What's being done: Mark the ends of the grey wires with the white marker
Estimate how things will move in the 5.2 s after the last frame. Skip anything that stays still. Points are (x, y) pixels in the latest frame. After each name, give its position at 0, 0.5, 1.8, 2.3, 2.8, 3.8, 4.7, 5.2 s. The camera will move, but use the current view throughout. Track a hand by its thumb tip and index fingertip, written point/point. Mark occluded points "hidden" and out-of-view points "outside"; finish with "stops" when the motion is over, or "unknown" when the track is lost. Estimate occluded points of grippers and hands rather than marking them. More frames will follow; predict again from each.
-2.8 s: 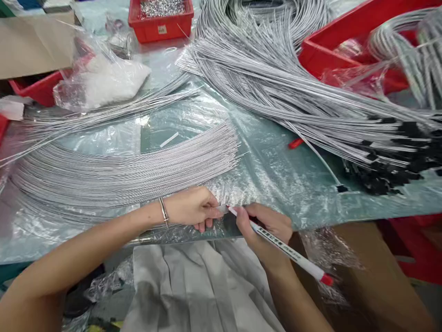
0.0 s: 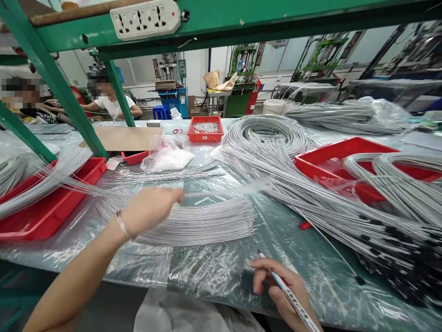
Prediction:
white marker with red end: (289, 294) (297, 287) (302, 285) (308, 310) (319, 288) (295, 304) stops
small bunch of grey wires: (155, 196) (160, 175) hidden hidden hidden hidden hidden hidden
small bunch of grey wires: hidden hidden (156, 225) (158, 237) (158, 239) (154, 243) stops
left hand: (167, 200)/(178, 202) (182, 168)/(181, 168) (204, 246)/(196, 257) (245, 272)/(237, 285) (246, 264)/(239, 277) (246, 266)/(241, 274) (249, 272)/(243, 275) (249, 271)/(240, 281)
right hand: (269, 287)/(252, 266) (285, 271)/(261, 266) (271, 249)/(253, 245) (270, 256)/(260, 256) (280, 252)/(271, 235) (251, 264)/(259, 289) (252, 262)/(258, 287) (249, 262)/(255, 282)

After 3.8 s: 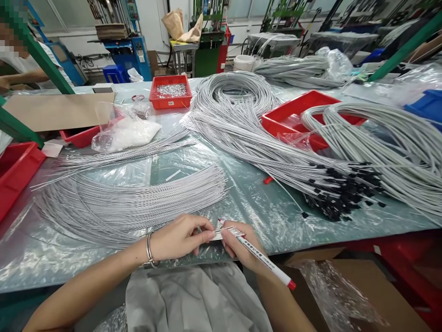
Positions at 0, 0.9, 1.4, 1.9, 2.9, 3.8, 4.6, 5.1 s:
white marker with red end: (258, 254) (257, 253) (255, 254) (252, 260) (260, 258) (254, 259) (246, 264) (271, 258)
small bunch of grey wires: (114, 240) (116, 241) (117, 240) (118, 244) (108, 249) (111, 247) (112, 251) (119, 249)
left hand: (216, 234)/(213, 241) (219, 239)/(215, 242) (219, 238)/(212, 248) (219, 227)/(210, 239) (221, 243)/(212, 248) (223, 239)/(211, 246) (223, 226)/(213, 235) (217, 237)/(205, 242)
right hand: (221, 230)/(228, 248) (222, 228)/(228, 247) (220, 229)/(226, 243) (231, 229)/(231, 208) (221, 230)/(234, 245) (219, 229)/(231, 242) (222, 230)/(222, 205) (245, 229)/(241, 229)

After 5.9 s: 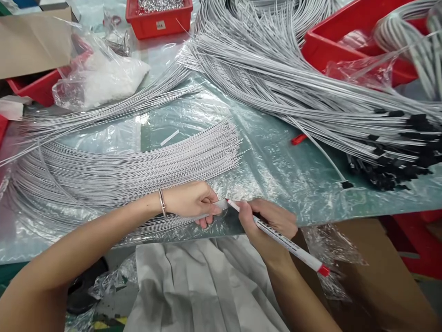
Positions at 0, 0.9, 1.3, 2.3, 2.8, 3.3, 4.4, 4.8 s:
white marker with red end: (278, 237) (283, 239) (286, 241) hidden (274, 240) (273, 224) (281, 229) (280, 226)
small bunch of grey wires: (107, 224) (106, 228) (106, 228) (127, 241) (153, 240) (109, 217) hidden hidden
small bunch of grey wires: hidden hidden hidden hidden hidden hidden (125, 162) (98, 158)
left hand: (224, 213)/(212, 220) (223, 213)/(209, 219) (224, 213)/(209, 220) (275, 257)/(252, 255) (258, 286)/(231, 207) (110, 203)/(139, 197) (157, 157)/(152, 157) (147, 139)/(147, 148)

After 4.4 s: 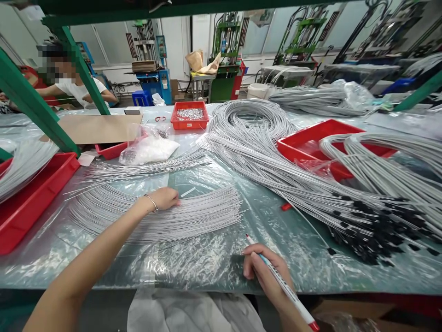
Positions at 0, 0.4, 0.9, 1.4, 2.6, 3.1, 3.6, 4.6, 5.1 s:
white marker with red end: (282, 282) (280, 279) (271, 259) (292, 273) (276, 292) (274, 293) (279, 292) (269, 283) (265, 286)
small bunch of grey wires: (155, 204) (141, 198) (131, 232) (132, 247) (131, 247) (126, 253) (128, 266) stops
left hand: (180, 204)/(175, 203) (178, 190)/(174, 196) (177, 248)/(168, 258) (226, 267)/(215, 281) (235, 269)/(228, 278) (238, 277)/(228, 284) (239, 263)/(229, 272) (240, 257)/(231, 265) (240, 269)/(230, 280)
right hand: (251, 252)/(243, 256) (250, 250)/(243, 255) (248, 233)/(237, 238) (260, 249)/(252, 232) (238, 263)/(247, 288) (236, 264)/(247, 288) (248, 259)/(243, 239) (235, 249)/(246, 270) (234, 250)/(243, 268)

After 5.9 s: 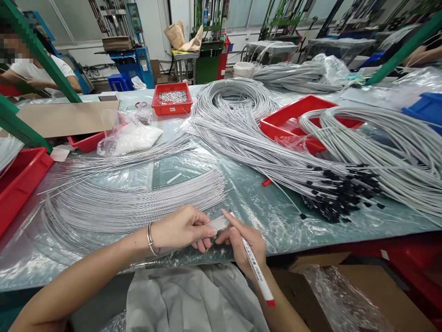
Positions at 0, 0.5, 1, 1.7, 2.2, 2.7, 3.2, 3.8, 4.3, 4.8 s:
white marker with red end: (253, 261) (240, 267) (255, 247) (266, 259) (263, 258) (267, 261) (271, 264) (273, 264) (246, 288) (244, 239)
small bunch of grey wires: (114, 256) (114, 258) (115, 254) (132, 248) (133, 246) (133, 250) (132, 251) (130, 250) (158, 253) (159, 255)
left hand: (220, 234)/(212, 244) (229, 229)/(218, 241) (227, 241)/(219, 252) (222, 239)/(217, 247) (222, 240)/(218, 247) (222, 240)/(216, 248) (223, 241)/(216, 248) (223, 241)/(216, 249) (257, 262)/(258, 259) (219, 246)/(205, 213)
right hand: (230, 229)/(223, 210) (226, 235)/(225, 212) (224, 227)/(229, 248) (237, 235)/(238, 242) (236, 235)/(241, 245) (239, 236)/(238, 244) (240, 238)/(242, 249) (242, 239)/(239, 248) (224, 240)/(232, 251) (232, 229)/(222, 245)

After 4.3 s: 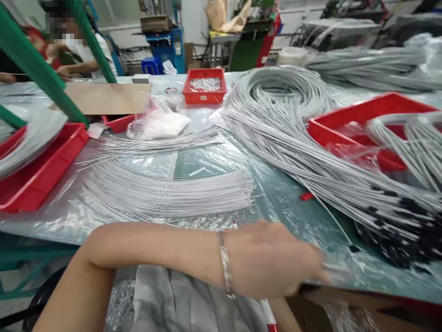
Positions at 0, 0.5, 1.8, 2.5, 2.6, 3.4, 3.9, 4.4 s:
white marker with red end: (266, 309) (277, 257) (291, 258) (294, 265) (294, 264) (284, 241) (318, 260) (286, 269)
small bunch of grey wires: hidden hidden hidden (162, 182) (162, 182) (135, 207) (133, 218) (138, 219)
left hand: (291, 289)/(294, 286) (249, 260)/(232, 216) (183, 167)/(178, 168) (184, 181)/(181, 183) (186, 179)/(181, 183) (189, 231)/(177, 235) (232, 246)/(222, 255) (241, 242)/(234, 240)
right hand: (246, 249)/(253, 263) (263, 242)/(246, 255) (269, 231)/(257, 229) (267, 232)/(257, 230) (266, 231)/(256, 229) (264, 208)/(251, 218) (279, 224)/(275, 208) (250, 241)/(253, 250)

